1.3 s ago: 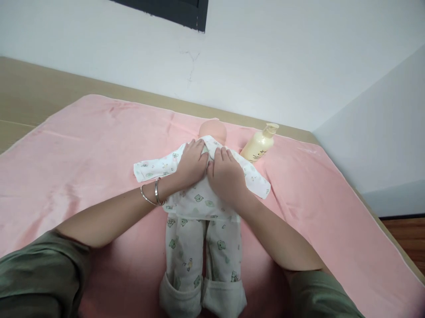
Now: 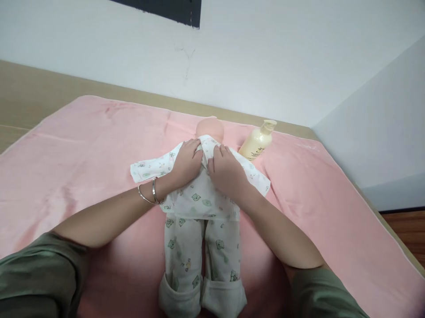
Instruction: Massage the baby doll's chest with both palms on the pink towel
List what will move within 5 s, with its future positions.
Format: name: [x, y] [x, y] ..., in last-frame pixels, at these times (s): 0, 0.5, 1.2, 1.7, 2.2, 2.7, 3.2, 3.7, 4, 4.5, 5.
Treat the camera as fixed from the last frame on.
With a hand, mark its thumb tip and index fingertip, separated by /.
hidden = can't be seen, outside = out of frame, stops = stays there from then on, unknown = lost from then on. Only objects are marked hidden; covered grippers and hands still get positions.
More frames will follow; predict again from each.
left hand: [200, 151]/[206, 146] [200, 152]/[205, 143] [200, 151]/[205, 143] [206, 158]/[209, 148] [203, 155]/[203, 149] [202, 151]/[202, 153] [205, 156]/[206, 155] [205, 158]/[207, 157] [201, 150]/[202, 153] [202, 150]/[203, 150] [203, 152]/[205, 149]
right hand: [210, 159]/[209, 151] [213, 151]/[213, 142] [213, 152]/[215, 141] [212, 152]/[215, 143] [210, 157]/[214, 147] [208, 157]/[215, 146] [213, 155]/[214, 149] [214, 146]/[215, 146] [210, 157]/[213, 151] [212, 149]/[217, 140] [212, 150]/[215, 145]

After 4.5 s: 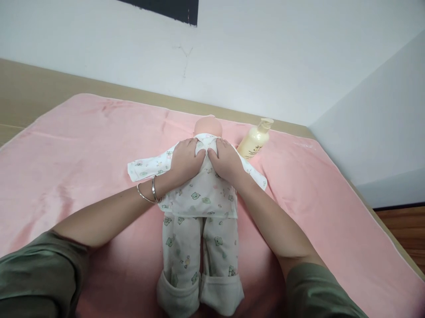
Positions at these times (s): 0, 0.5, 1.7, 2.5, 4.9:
right hand: [210, 147]/[215, 139] [210, 149]/[213, 143] [211, 158]/[209, 158] [210, 152]/[209, 148] [208, 149]/[199, 131]

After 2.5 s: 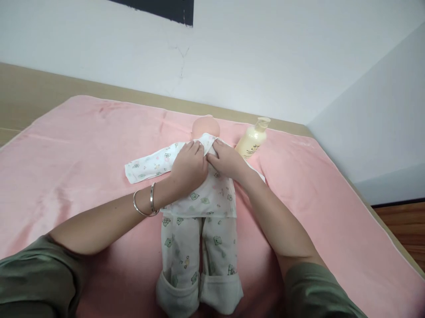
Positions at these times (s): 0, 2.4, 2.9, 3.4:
right hand: [208, 151]/[207, 148] [205, 148]/[196, 131] [263, 111]/[270, 99] [253, 118]/[248, 118]

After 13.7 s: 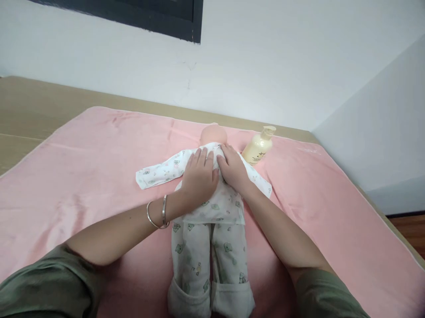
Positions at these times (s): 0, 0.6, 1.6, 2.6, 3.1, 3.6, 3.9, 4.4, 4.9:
left hand: [214, 168]/[213, 153] [216, 168]/[213, 151] [203, 154]/[203, 159] [207, 157]/[206, 151] [210, 161]/[209, 155] [204, 152]/[204, 158] [212, 168]/[212, 159] [209, 159]/[208, 160] [208, 155]/[206, 158]
right hand: [219, 155]/[216, 146] [221, 152]/[222, 145] [214, 162]/[218, 152] [215, 157]/[220, 147] [216, 156]/[218, 153] [212, 166]/[213, 164] [220, 152]/[219, 154] [214, 156]/[218, 159] [214, 157]/[217, 171]

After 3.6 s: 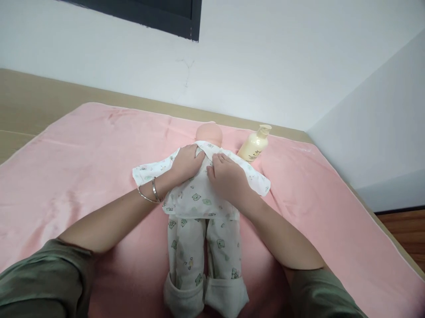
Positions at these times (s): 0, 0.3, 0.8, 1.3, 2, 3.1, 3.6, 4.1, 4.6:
left hand: [202, 150]/[202, 156] [209, 166]/[210, 157] [206, 156]/[205, 157] [205, 153]/[203, 156] [202, 153]/[205, 155] [204, 156]/[208, 151] [200, 151]/[202, 155] [205, 156]/[208, 158] [208, 164]/[212, 154]
right hand: [210, 164]/[211, 162] [217, 150]/[216, 152] [212, 153]/[215, 157] [211, 155]/[214, 169] [211, 166]/[206, 155] [209, 164]/[208, 153] [205, 168]/[206, 153] [209, 163]/[213, 151] [211, 157]/[212, 148]

